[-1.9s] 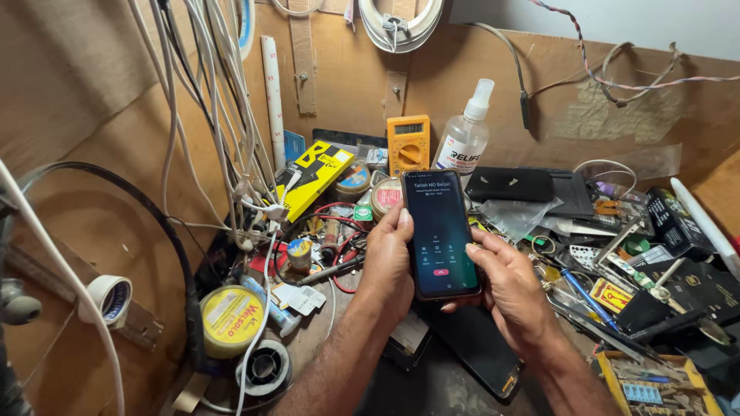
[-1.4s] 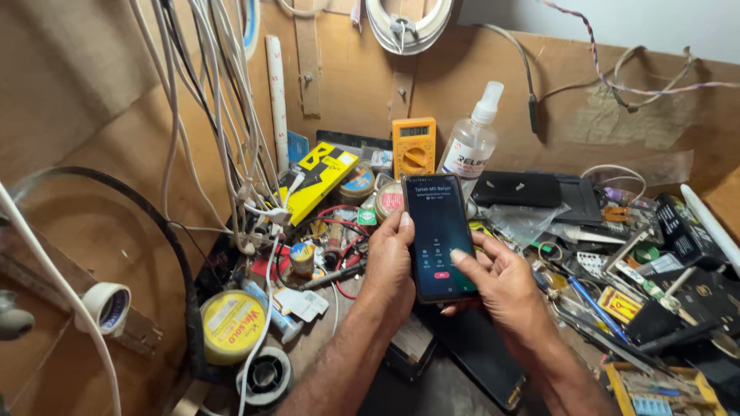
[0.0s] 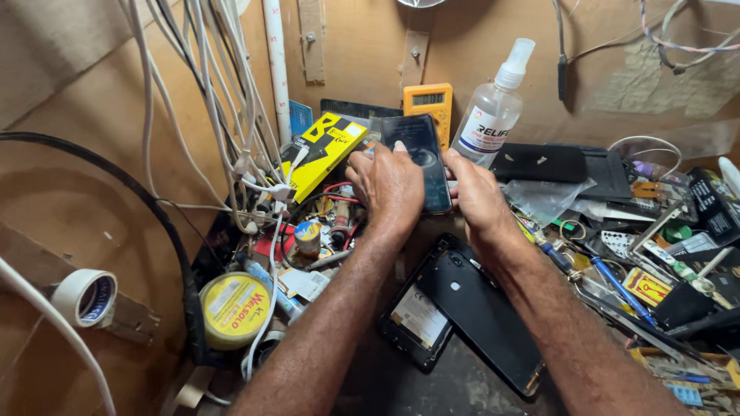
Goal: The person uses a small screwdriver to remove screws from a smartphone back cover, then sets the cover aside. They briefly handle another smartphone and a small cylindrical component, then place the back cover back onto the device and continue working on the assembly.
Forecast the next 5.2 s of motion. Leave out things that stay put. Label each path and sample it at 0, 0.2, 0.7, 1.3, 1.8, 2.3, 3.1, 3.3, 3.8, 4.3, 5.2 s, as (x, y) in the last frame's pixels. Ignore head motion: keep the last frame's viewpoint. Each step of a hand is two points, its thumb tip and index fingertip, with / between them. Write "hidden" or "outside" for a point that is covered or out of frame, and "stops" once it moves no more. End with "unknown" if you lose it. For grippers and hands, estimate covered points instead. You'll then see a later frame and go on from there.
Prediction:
small white tape roll: (86, 298) (86, 298) (86, 298) (86, 298) (102, 294) (133, 280) (500, 284) (494, 282) (480, 274) (471, 274) (467, 268)
left hand: (402, 149)/(385, 153) (407, 149)/(385, 153) (431, 146)/(387, 124) (360, 171)/(364, 151) (360, 170)/(371, 147) (367, 173)/(381, 154) (503, 296)/(489, 278) (490, 289)/(483, 280) (462, 270)/(467, 269) (452, 263)/(468, 260) (448, 255)/(469, 270)
right hand: (451, 154)/(430, 171) (448, 156)/(425, 169) (477, 177)/(477, 166) (263, 296)/(263, 258) (121, 348)/(111, 274) (129, 288)/(120, 248) (498, 286)/(500, 244) (495, 284)/(495, 245) (478, 289)/(490, 245) (476, 296)/(502, 233) (473, 282)/(475, 260)

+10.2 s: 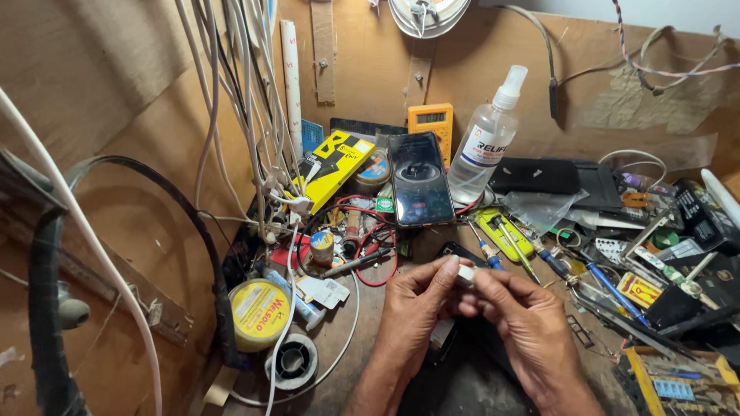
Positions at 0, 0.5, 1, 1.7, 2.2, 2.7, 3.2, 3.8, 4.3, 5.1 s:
small white tape roll: (465, 275) (472, 270) (472, 267) (449, 282) (445, 284) (441, 286) (437, 287) (425, 292) (391, 270) (370, 286)
small piece of white tape: hidden hidden hidden (466, 272) (462, 279) (457, 286) hidden hidden (478, 280) (472, 285)
left hand: (451, 264)/(470, 267) (458, 267)/(465, 263) (467, 267)/(469, 263) (453, 273)/(453, 269) (448, 283)/(448, 277) (443, 284)/(443, 278) (443, 293)/(441, 287) (433, 300)/(430, 292) (400, 279)/(393, 266) (436, 292)/(430, 268)
right hand: (488, 281)/(473, 270) (484, 272)/(484, 270) (485, 267)/(483, 273) (491, 270)/(487, 269) (465, 286)/(469, 280) (480, 283)/(470, 277) (455, 297)/(463, 291) (441, 299)/(452, 299) (481, 283)/(475, 284) (530, 278)/(485, 287)

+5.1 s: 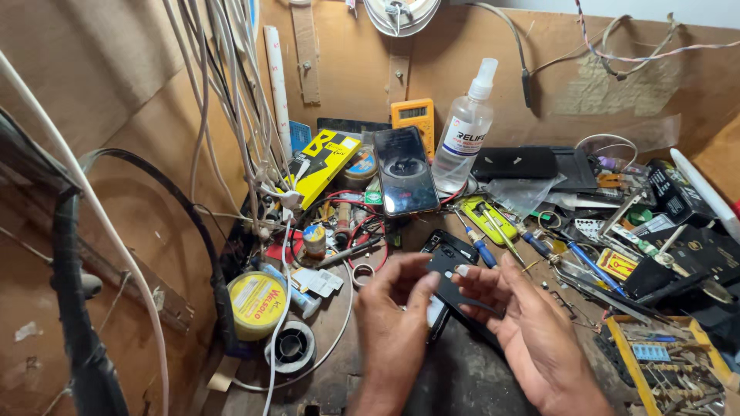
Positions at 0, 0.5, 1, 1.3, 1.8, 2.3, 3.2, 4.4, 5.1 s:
small piece of white tape: (461, 270) (460, 268) (462, 269) (462, 273) (460, 271) (469, 286) (477, 297) stops
left hand: (427, 278)/(419, 256) (460, 280)/(444, 239) (458, 285)/(450, 239) (457, 286)/(456, 240) (457, 279)/(454, 249) (458, 286)/(433, 248) (459, 293)/(442, 253) (465, 294)/(437, 261) (470, 301)/(441, 265)
right hand: (515, 260)/(473, 273) (550, 255)/(458, 274) (550, 254)/(457, 274) (549, 256)/(455, 277) (546, 256)/(456, 277) (494, 289)/(486, 280) (486, 296)/(483, 298) (486, 296)/(480, 293) (482, 301)/(481, 303)

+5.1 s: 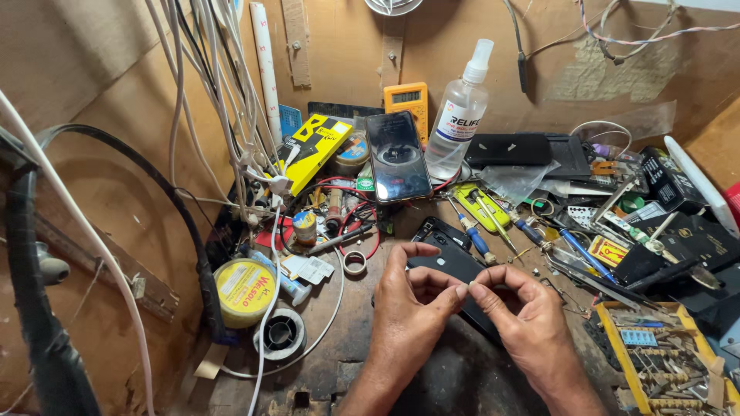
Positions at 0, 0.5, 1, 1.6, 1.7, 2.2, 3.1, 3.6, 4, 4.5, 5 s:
small piece of white tape: (471, 285) (470, 291) (477, 294) (457, 267) (459, 268) (451, 255) (497, 289) (496, 302) (489, 295) (471, 271) (470, 278)
left hand: (462, 288)/(434, 252) (462, 288)/(430, 257) (464, 288)/(426, 260) (446, 265)/(414, 247) (447, 265)/(416, 247) (441, 258)/(432, 252) (487, 290)/(471, 279) (487, 297)/(457, 286) (485, 294)/(456, 288) (465, 271)/(433, 263) (462, 273)/(430, 266)
right hand: (474, 289)/(473, 290) (476, 289)/(481, 288) (483, 292)/(488, 290) (522, 271)/(486, 277) (526, 271)/(489, 276) (529, 273)/(495, 277) (497, 310)/(525, 264) (492, 302)/(541, 260) (491, 299)/(538, 260) (498, 288)/(496, 280) (484, 293)/(479, 287)

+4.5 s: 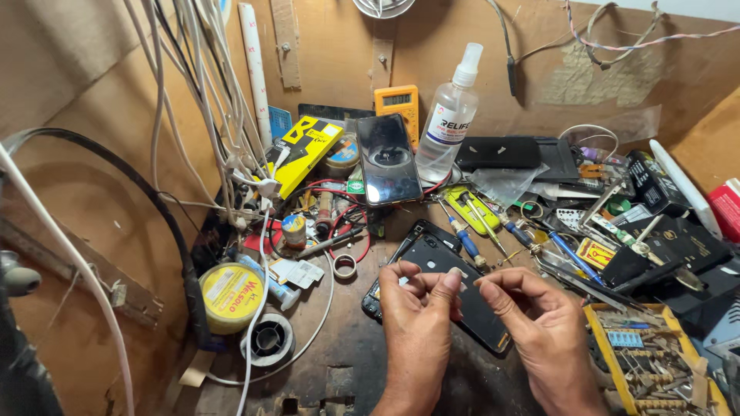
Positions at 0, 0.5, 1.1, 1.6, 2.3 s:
small piece of white tape: (461, 274) (460, 281) (464, 285) (496, 280) (494, 270)
left hand: (455, 274)/(424, 266) (452, 275)/(420, 269) (454, 280)/(422, 272) (415, 266)/(402, 268) (398, 262)/(403, 267)
right hand: (488, 290)/(486, 282) (474, 295)/(470, 290) (472, 295)/(466, 296) (508, 287)/(504, 287) (486, 298)/(500, 275)

